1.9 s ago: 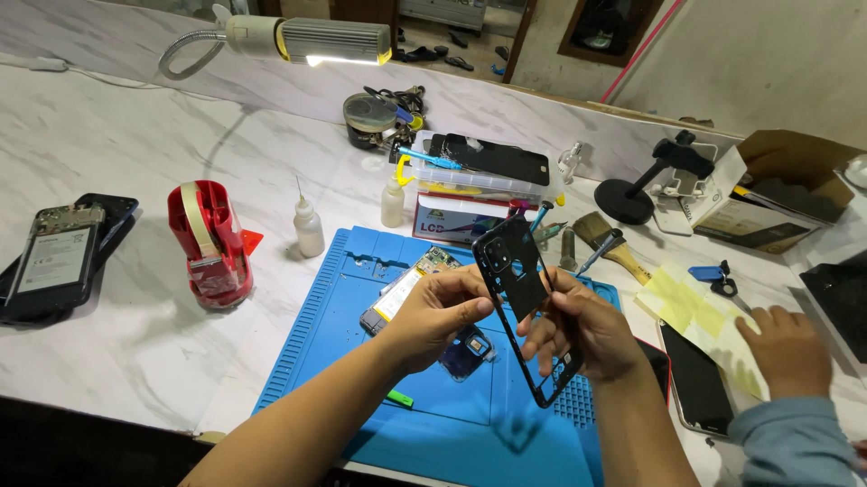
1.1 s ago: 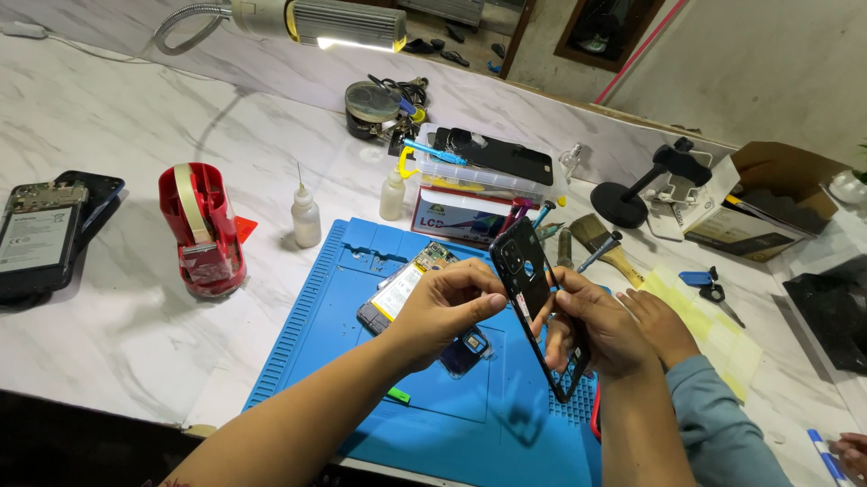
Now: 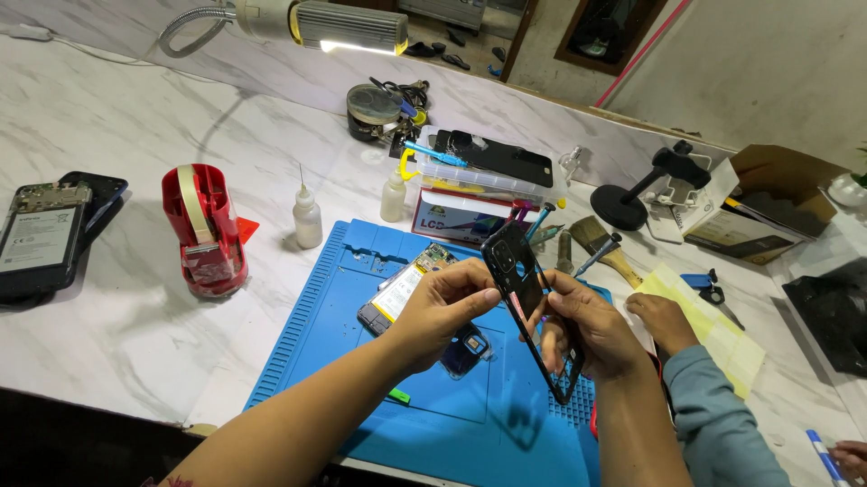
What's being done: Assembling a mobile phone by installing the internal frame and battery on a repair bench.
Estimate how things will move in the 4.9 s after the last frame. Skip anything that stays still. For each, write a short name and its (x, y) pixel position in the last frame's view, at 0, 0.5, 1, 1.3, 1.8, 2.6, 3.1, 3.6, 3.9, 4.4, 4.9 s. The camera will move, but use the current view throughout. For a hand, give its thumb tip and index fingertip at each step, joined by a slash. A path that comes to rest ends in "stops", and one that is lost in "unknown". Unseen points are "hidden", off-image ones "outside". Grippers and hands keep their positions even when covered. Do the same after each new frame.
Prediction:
black phone inner frame: (534, 311) (521, 300) (523, 296) (521, 298) (524, 298) (515, 297) (520, 298) (516, 293) (521, 289) (517, 288) (513, 288)
left hand: (501, 293)/(497, 299) (498, 285)/(497, 294) (503, 287)/(500, 290) (506, 294)/(497, 293) (503, 287)/(500, 292) (511, 298)/(500, 298) (502, 292)/(501, 288) (492, 285)/(490, 266) (495, 284)/(491, 281) (499, 286)/(493, 285) (494, 285)/(489, 288)
right hand: (553, 298)/(528, 288) (535, 286)/(512, 278) (543, 283)/(526, 273) (541, 284)/(519, 273) (542, 283)/(521, 271) (544, 283)/(525, 272) (538, 284)/(522, 274) (545, 281)/(527, 270) (556, 281)/(539, 262) (551, 284)/(535, 263) (545, 283)/(530, 266)

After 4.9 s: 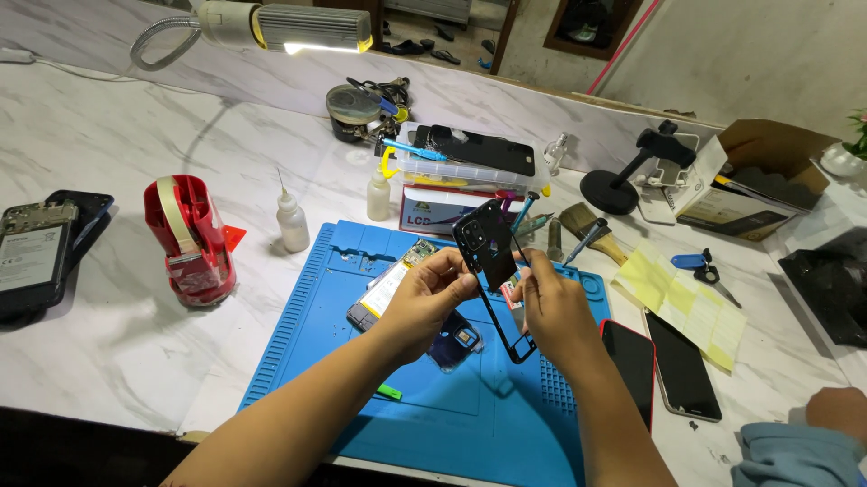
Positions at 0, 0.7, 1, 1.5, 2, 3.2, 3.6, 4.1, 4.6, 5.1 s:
black phone inner frame: (497, 280) (497, 272) (482, 279) (482, 275) (490, 277) (491, 281) (490, 281) (458, 296) (447, 303) (451, 303)
opened phone body with battery: (387, 287) (387, 287) (387, 287) (415, 315) (429, 288) (419, 310) (426, 312) (451, 309) stops
left hand: (477, 278)/(473, 282) (457, 252)/(473, 265) (436, 237)/(452, 261) (452, 260)/(445, 240) (442, 294)/(421, 239) (435, 278)/(423, 262) (441, 275)/(435, 270) (427, 265)/(429, 235) (390, 241)/(429, 225) (407, 237)/(435, 221)
right hand: (528, 273)/(513, 257) (529, 267)/(515, 257) (514, 271)/(501, 268) (511, 271)/(504, 265) (521, 272)/(511, 267) (518, 275)/(495, 276) (521, 274)/(501, 272) (499, 282)/(489, 273) (482, 294)/(475, 282) (478, 293)/(475, 280)

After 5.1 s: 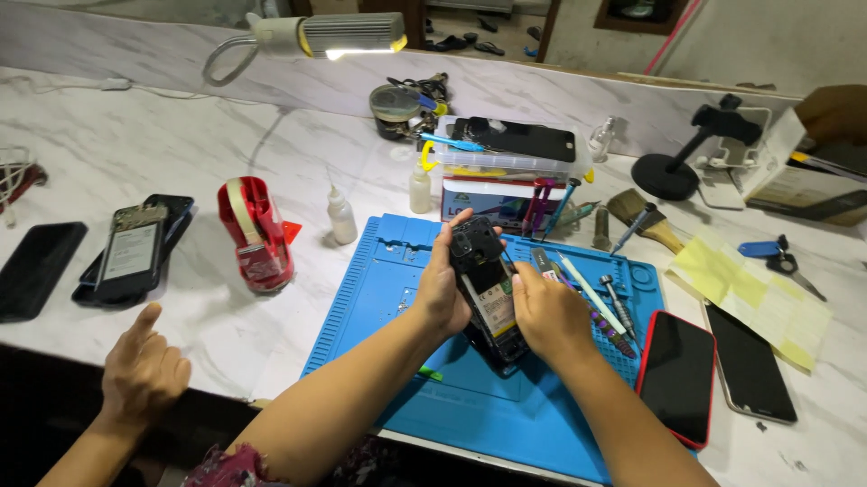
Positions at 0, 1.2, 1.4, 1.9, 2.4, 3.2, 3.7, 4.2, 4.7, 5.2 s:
black phone inner frame: (489, 289) (459, 269) (461, 267) (453, 266) (503, 308) (512, 332) (514, 330) (510, 339) (534, 327) (552, 350)
opened phone body with battery: (489, 295) (459, 275) (461, 273) (453, 270) (502, 312) (510, 337) (512, 334) (509, 341) (534, 330) (554, 353)
left hand: (445, 226)/(472, 209) (414, 201)/(454, 210) (413, 202)/(454, 214) (409, 199)/(456, 202) (465, 218)/(486, 240) (508, 312)/(494, 319) (494, 292)/(516, 296) (499, 265)/(508, 301) (510, 273)/(529, 310) (521, 291)/(549, 313)
right hand: (516, 279)/(514, 267) (466, 333)/(501, 344) (470, 334)/(495, 338) (472, 324)/(496, 338) (508, 294)/(520, 325) (518, 334)/(534, 346) (538, 305)/(542, 328) (550, 278)/(550, 322) (573, 246)/(566, 290) (561, 251)/(546, 293)

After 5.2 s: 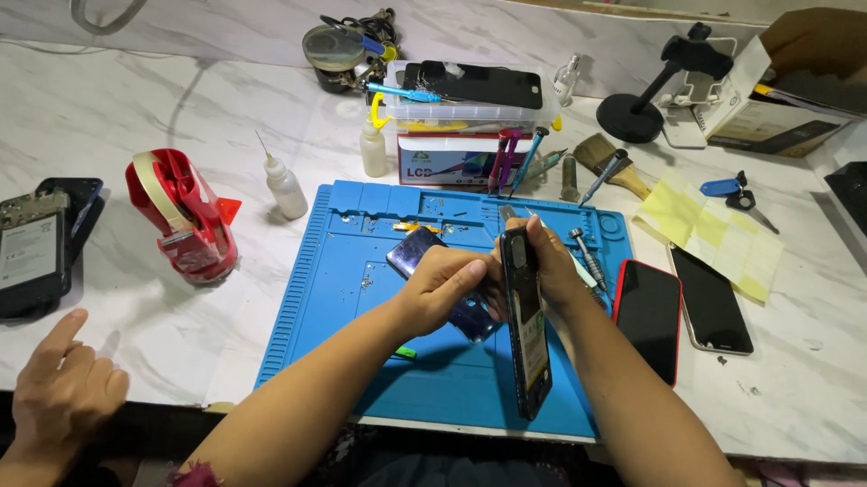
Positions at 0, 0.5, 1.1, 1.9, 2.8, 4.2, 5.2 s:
black phone inner frame: (524, 322) (517, 299) (533, 264) (563, 254) (494, 172) (479, 198) (465, 196)
opened phone body with battery: (527, 325) (517, 302) (533, 266) (562, 257) (494, 175) (479, 199) (465, 197)
left hand: (489, 264)/(520, 284) (487, 260)/(514, 268) (509, 269)/(488, 300) (517, 314)/(516, 326) (477, 234)/(489, 248) (486, 247)/(477, 279) (432, 200)/(461, 247)
right hand: (529, 213)/(515, 258) (553, 202)/(543, 247) (598, 194)/(564, 212) (640, 192)/(596, 183) (506, 219)/(511, 279) (494, 225)/(480, 255) (498, 235)/(502, 266)

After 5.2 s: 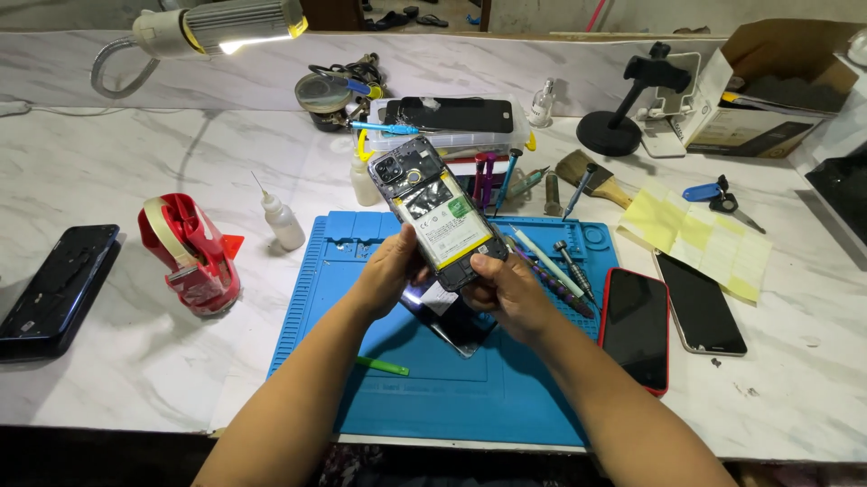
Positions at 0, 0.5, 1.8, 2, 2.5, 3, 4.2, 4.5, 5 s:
black phone inner frame: (438, 214) (443, 207) (442, 250) (445, 250) (463, 278) (473, 282) (440, 263) (436, 265) (431, 267)
opened phone body with battery: (438, 215) (443, 209) (442, 250) (445, 250) (463, 278) (473, 282) (440, 263) (436, 265) (431, 267)
left hand: (408, 220)/(441, 262) (400, 215)/(431, 215) (445, 274)/(458, 222) (447, 279)/(465, 226) (467, 301)/(481, 234) (476, 315)/(486, 240) (454, 249)/(435, 227) (429, 264)/(410, 184) (423, 264)/(427, 194)
right hand: (469, 247)/(475, 276) (447, 267)/(468, 293) (439, 288)/(464, 309) (437, 296)/(467, 312) (460, 279)/(471, 300) (479, 267)/(482, 303) (456, 297)/(482, 308) (457, 311)/(487, 313) (441, 350)/(478, 318)

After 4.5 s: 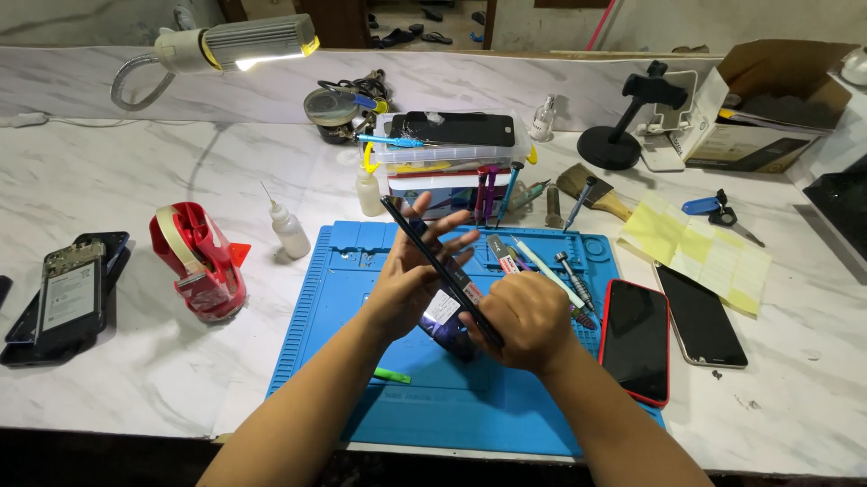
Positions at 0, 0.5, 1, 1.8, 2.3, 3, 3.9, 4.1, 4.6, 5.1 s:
black phone inner frame: (442, 272) (437, 274) (450, 286) (433, 279) (482, 320) (481, 290) (379, 245) (362, 223) (429, 260) (448, 318)
opened phone body with battery: (442, 272) (437, 274) (450, 286) (433, 279) (482, 320) (479, 292) (381, 244) (365, 224) (429, 262) (448, 320)
silver and black precision screwdriver: (576, 280) (576, 280) (576, 280) (576, 280) (576, 280) (576, 280) (576, 280) (573, 276) (568, 267) (566, 240)
left hand: (435, 270)/(417, 193) (430, 270)/(434, 202) (457, 295)/(451, 241) (439, 306)/(438, 241) (491, 372)/(485, 299) (490, 309)/(467, 249) (422, 248)/(409, 210) (407, 247)/(366, 182) (430, 240)/(442, 244) (447, 297)/(439, 251)
right hand: (462, 317)/(492, 320) (447, 355)/(483, 325) (450, 308)/(476, 325) (438, 336)/(469, 336) (468, 333)/(508, 339) (486, 279)/(500, 301) (485, 250)/(477, 261) (543, 218)/(540, 221) (571, 274)/(577, 264) (565, 246)/(573, 243)

